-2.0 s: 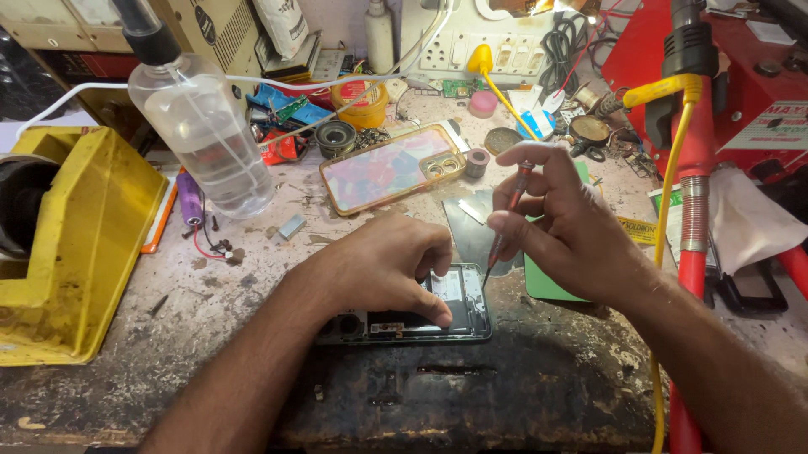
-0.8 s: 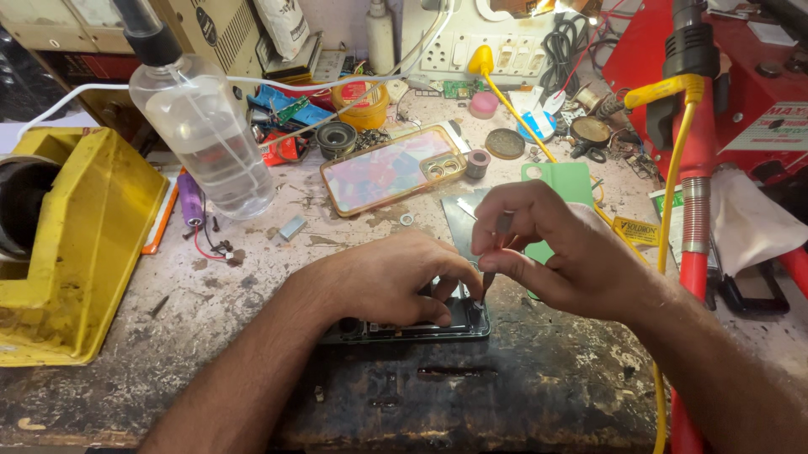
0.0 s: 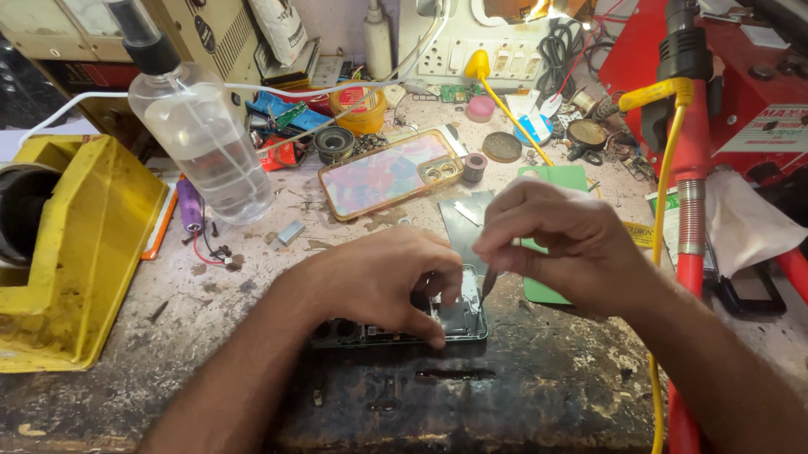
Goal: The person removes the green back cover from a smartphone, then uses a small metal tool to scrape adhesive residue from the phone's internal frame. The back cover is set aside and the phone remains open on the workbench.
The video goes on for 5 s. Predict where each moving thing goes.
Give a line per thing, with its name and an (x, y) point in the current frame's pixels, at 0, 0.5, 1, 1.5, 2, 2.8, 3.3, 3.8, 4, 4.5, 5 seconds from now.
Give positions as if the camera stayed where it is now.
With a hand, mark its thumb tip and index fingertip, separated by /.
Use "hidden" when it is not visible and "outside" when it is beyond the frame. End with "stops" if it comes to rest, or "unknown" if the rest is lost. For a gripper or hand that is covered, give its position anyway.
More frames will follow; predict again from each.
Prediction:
green smartphone with open back: (400, 313) (400, 309) (395, 273) (381, 254) (386, 243) (399, 246) (395, 245) (383, 237) (383, 230) (414, 259) (425, 280)
small red-capped screwdriver: (495, 259) (492, 265) (517, 200) (516, 207) (527, 151) hidden hidden hidden hidden (517, 210) (559, 173)
left hand: (435, 345)/(439, 299) (412, 361)/(435, 292) (409, 298)/(422, 262) (417, 245)/(405, 220) (411, 198)/(401, 203) (439, 282)/(424, 192) (445, 258)/(429, 196) (431, 226)/(439, 191) (417, 194)/(434, 208) (425, 189)/(480, 217) (425, 219)/(497, 209)
right hand: (495, 260)/(480, 242) (502, 245)/(478, 215) (509, 202)/(485, 190) (492, 207)/(485, 172) (532, 165)/(528, 121) (501, 182)/(491, 159) (490, 212)/(474, 170) (487, 211)/(474, 166) (488, 197)/(480, 173) (487, 207)/(487, 189) (521, 172)/(516, 172)

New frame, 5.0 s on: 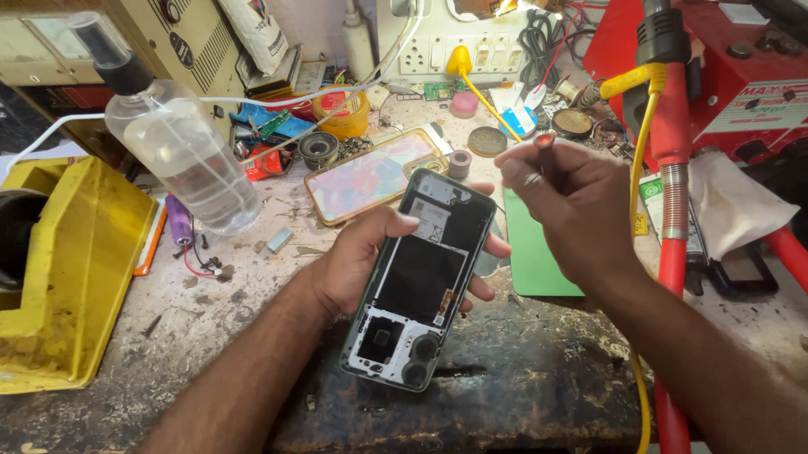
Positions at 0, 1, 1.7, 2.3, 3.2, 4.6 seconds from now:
green smartphone with open back: (418, 279) (404, 285) (408, 285) (374, 231) (412, 248) (386, 234)
small red-capped screwdriver: (547, 164) (523, 180) (488, 245) (482, 253) (567, 201) (526, 249)
left hand: (413, 219)/(487, 204) (398, 217)/(474, 217) (409, 222)/(470, 227) (337, 145)/(408, 131) (470, 260)/(422, 154) (432, 266)/(438, 204)
right hand: (508, 166)/(504, 166) (491, 194)/(483, 185) (479, 225)/(480, 203) (474, 254)/(479, 237) (507, 218)/(469, 202) (481, 247)/(469, 227)

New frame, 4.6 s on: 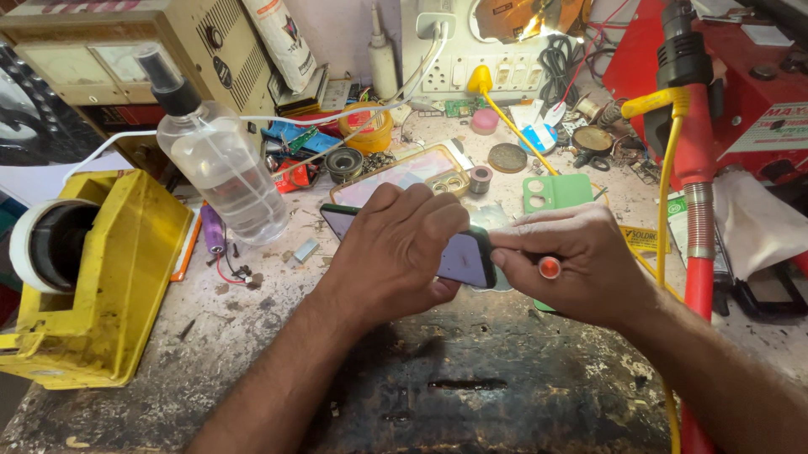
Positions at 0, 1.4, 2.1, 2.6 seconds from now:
green smartphone with open back: (407, 246) (411, 226) (415, 229) (423, 227)
small red-capped screwdriver: (545, 264) (532, 278) (526, 265) (521, 246)
left hand: (450, 278)/(458, 218) (438, 203)/(359, 157) (453, 219)/(353, 157) (469, 219)/(353, 153)
right hand: (500, 261)/(487, 240) (491, 279)/(478, 262) (494, 292)/(485, 281) (494, 277)/(479, 260)

